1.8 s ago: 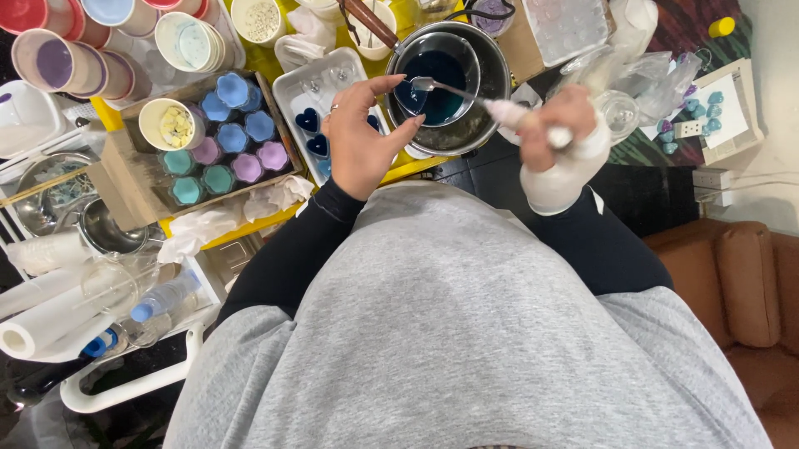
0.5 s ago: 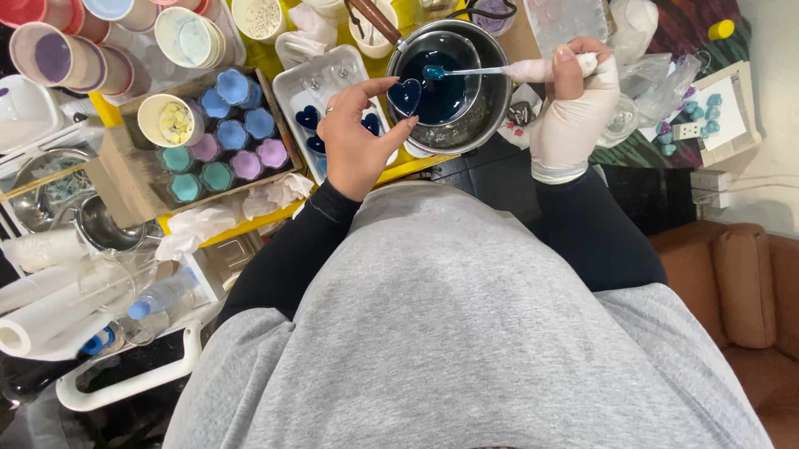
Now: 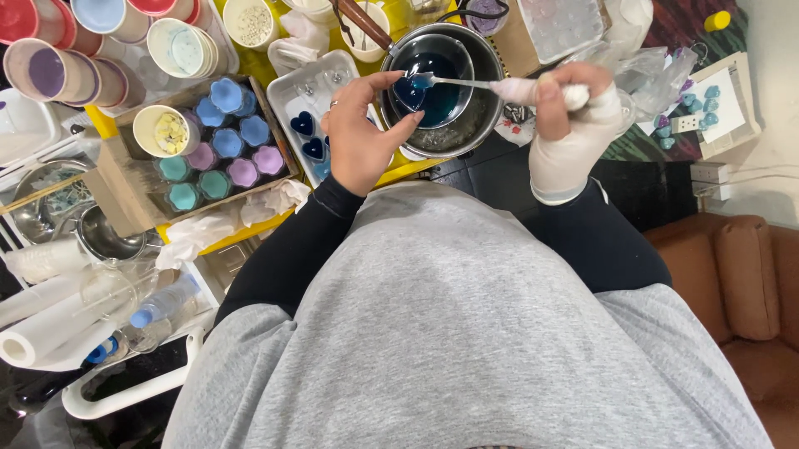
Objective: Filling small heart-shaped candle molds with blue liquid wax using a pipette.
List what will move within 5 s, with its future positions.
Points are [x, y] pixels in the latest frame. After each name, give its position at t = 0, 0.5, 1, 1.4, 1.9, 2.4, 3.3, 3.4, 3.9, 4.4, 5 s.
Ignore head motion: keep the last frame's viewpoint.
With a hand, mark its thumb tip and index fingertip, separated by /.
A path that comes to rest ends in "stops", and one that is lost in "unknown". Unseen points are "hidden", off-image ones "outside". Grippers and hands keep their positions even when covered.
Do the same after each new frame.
metal spoon with wrapped handle: [497, 87] [489, 96] [494, 74] [497, 70] [529, 63] [517, 89] [529, 75] [513, 79] [487, 80] [484, 78] [496, 88]
heart mold with blue wax: [408, 92] [408, 92] [412, 90] [411, 91] [417, 91] [421, 91] [416, 93] [412, 92] [380, 101] [356, 109] [358, 120]
left hand: [415, 118]/[398, 80] [415, 119]/[398, 79] [418, 117]/[399, 79] [420, 118]/[398, 82] [424, 117]/[404, 80] [429, 117]/[409, 80] [423, 118]/[403, 82] [420, 117]/[400, 81] [390, 126]/[367, 89] [367, 136]/[342, 97] [369, 144]/[344, 107]
right hand: [546, 82]/[551, 79] [517, 109]/[528, 118] [526, 66]/[531, 61] [541, 51]/[541, 48] [581, 46]/[584, 42] [549, 99]/[556, 99] [554, 82]/[561, 82] [533, 90]/[542, 83] [505, 112]/[511, 95] [507, 111]/[528, 80] [574, 113]/[617, 94]

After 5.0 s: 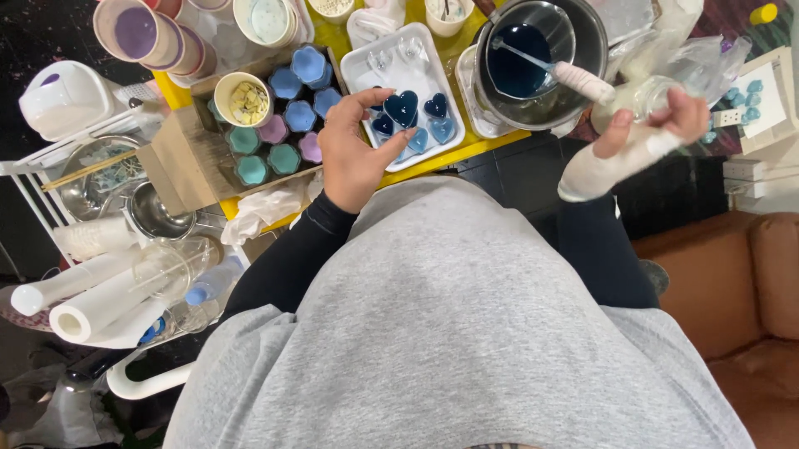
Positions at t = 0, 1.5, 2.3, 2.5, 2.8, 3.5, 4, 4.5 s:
heart mold with blue wax: [401, 109] [373, 131] [398, 96] [397, 95] [394, 96] [394, 88] stops
clear empty heart mold: [383, 60] [383, 60] [383, 60] [383, 60] [383, 60] [383, 60] [364, 72] [360, 67]
left hand: [409, 134]/[387, 95] [389, 151]/[369, 116] [364, 171]/[334, 136] [359, 171]/[332, 140] [357, 170]/[331, 141] [357, 169]/[331, 139] [345, 171]/[321, 145] [335, 171]/[315, 146]
right hand: [626, 111]/[676, 91] [373, 143]/[376, 99] [398, 105]/[404, 68] [398, 104]/[403, 70] [398, 105]/[401, 72] [403, 111]/[403, 73] [380, 69]/[384, 59] [373, 62]/[378, 58]

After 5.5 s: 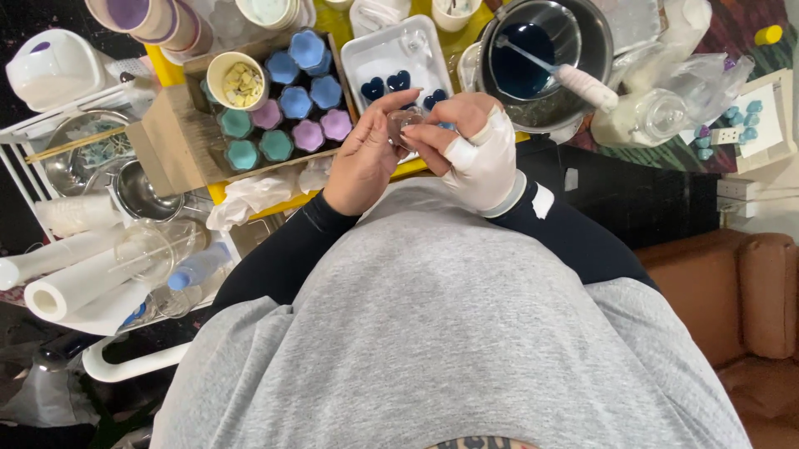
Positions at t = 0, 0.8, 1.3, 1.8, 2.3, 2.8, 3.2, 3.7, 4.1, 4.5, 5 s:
clear empty heart mold: [403, 126] [498, 97] [521, 82] [509, 81] [491, 87] [456, 107] [422, 109] [406, 98] [446, 105] [450, 103] [494, 77]
left hand: [377, 115]/[411, 96] [453, 90]/[489, 76] [473, 83]/[503, 66] [472, 91]/[491, 58] [479, 128]/[471, 53] [451, 163]/[459, 78] [425, 139]/[427, 94] [414, 125]/[409, 89] [445, 126]/[443, 91] [444, 127]/[444, 100] [413, 59]/[430, 54]
right hand: [411, 138]/[416, 133] [483, 125]/[499, 102] [510, 116]/[541, 83] [499, 114]/[517, 63] [467, 133]/[501, 68] [453, 144]/[466, 91] [461, 123]/[469, 78] [511, 101]/[536, 60] [461, 125]/[457, 78] [454, 135]/[452, 89] [502, 96]/[514, 51]

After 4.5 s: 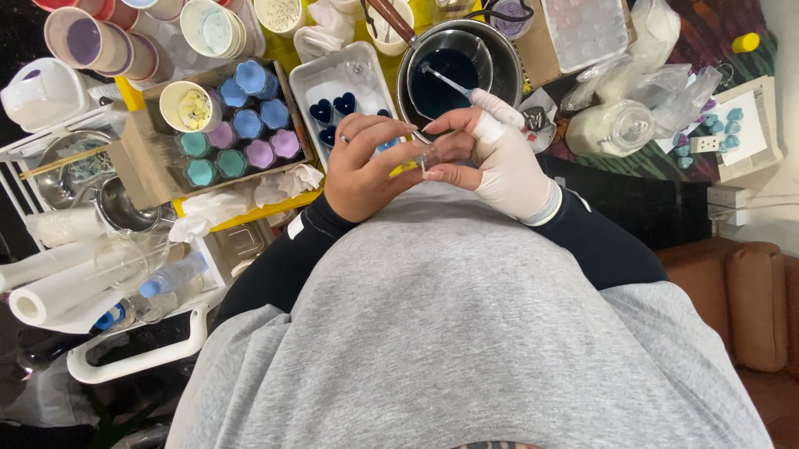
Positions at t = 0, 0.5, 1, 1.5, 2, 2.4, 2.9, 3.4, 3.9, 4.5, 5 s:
clear empty heart mold: [426, 152] [468, 130] [468, 138] [497, 117] [485, 59] [538, 98] [538, 131] [535, 128] stops
left hand: [425, 169]/[421, 148] [392, 104]/[411, 98] [409, 102]/[413, 100] [397, 131]/[404, 92] [408, 141]/[406, 91] [408, 142]/[408, 89] [403, 131]/[401, 82] [399, 134]/[400, 89] [399, 141]/[401, 102] [402, 146]/[402, 101] [406, 146]/[394, 101]
right hand: [434, 179]/[431, 134] [479, 142]/[490, 98] [480, 147]/[489, 107] [502, 134]/[515, 96] [492, 70]/[490, 42] [562, 94]/[557, 76] [551, 136]/[537, 90] [490, 147]/[518, 118] [490, 139]/[515, 119] [510, 120]/[528, 102] [508, 124]/[527, 113]

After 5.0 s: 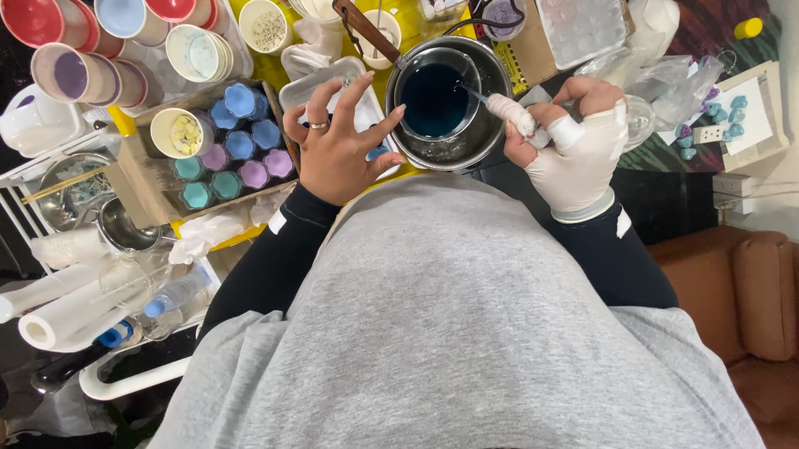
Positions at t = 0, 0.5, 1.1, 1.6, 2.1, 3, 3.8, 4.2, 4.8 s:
metal spoon with wrapped handle: [488, 102] [491, 103] [487, 103] [487, 103] [485, 105] [489, 88] [459, 100] [480, 104] [480, 104]
clear empty heart mold: [539, 136] [541, 136] [540, 135] [539, 134] [542, 135] [550, 121] [521, 130] [519, 115] [535, 131]
left hand: [412, 156]/[398, 111] [399, 141]/[399, 99] [385, 157]/[393, 104] [390, 164]/[389, 112] [348, 106]/[396, 84] [362, 151]/[366, 150] [338, 136]/[365, 128] [342, 141]/[365, 130] [369, 157]/[385, 144]
right hand: [515, 128]/[534, 116] [512, 128]/[533, 116] [514, 127]/[531, 119] [509, 125]/[532, 122] [505, 130]/[528, 119] [511, 118]/[531, 103] [478, 135]/[501, 115] [470, 138]/[523, 80] [508, 137]/[560, 103]

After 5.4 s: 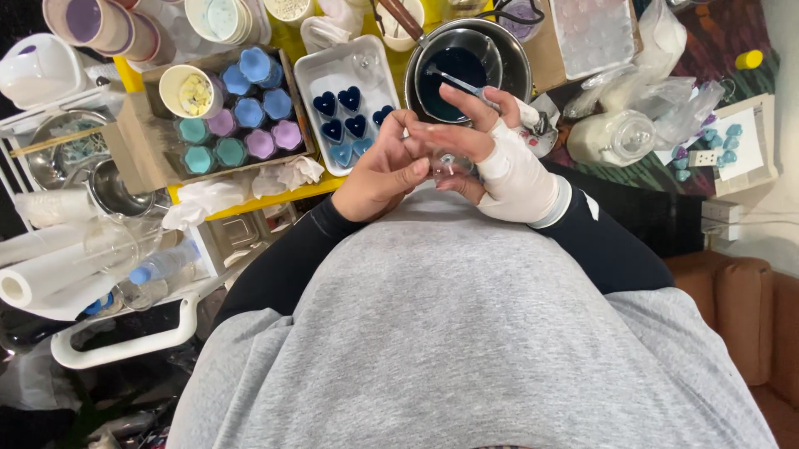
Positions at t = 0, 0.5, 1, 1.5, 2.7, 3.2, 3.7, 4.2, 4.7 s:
metal spoon with wrapped handle: [479, 92] [479, 92] [479, 92] [479, 92] [479, 92] [491, 55] [529, 48] [503, 43] [493, 44]
clear empty heart mold: [449, 165] [449, 166] [420, 145] [376, 160] [375, 129] [412, 140] [394, 133] stops
left hand: [423, 162]/[422, 127] [429, 165]/[423, 120] [412, 160]/[417, 123] [376, 196]/[379, 138] [387, 154]/[384, 110] [424, 165]/[417, 108] [404, 156]/[402, 105] [392, 159]/[390, 117] [392, 156]/[391, 113]
right hand: [438, 188]/[433, 133] [443, 194]/[434, 152] [418, 172]/[430, 148] [381, 179]/[393, 148] [504, 105]/[538, 73] [510, 72]/[518, 40] [553, 45]/[559, 39] [527, 26]/[534, 20] [510, 35]/[517, 32]

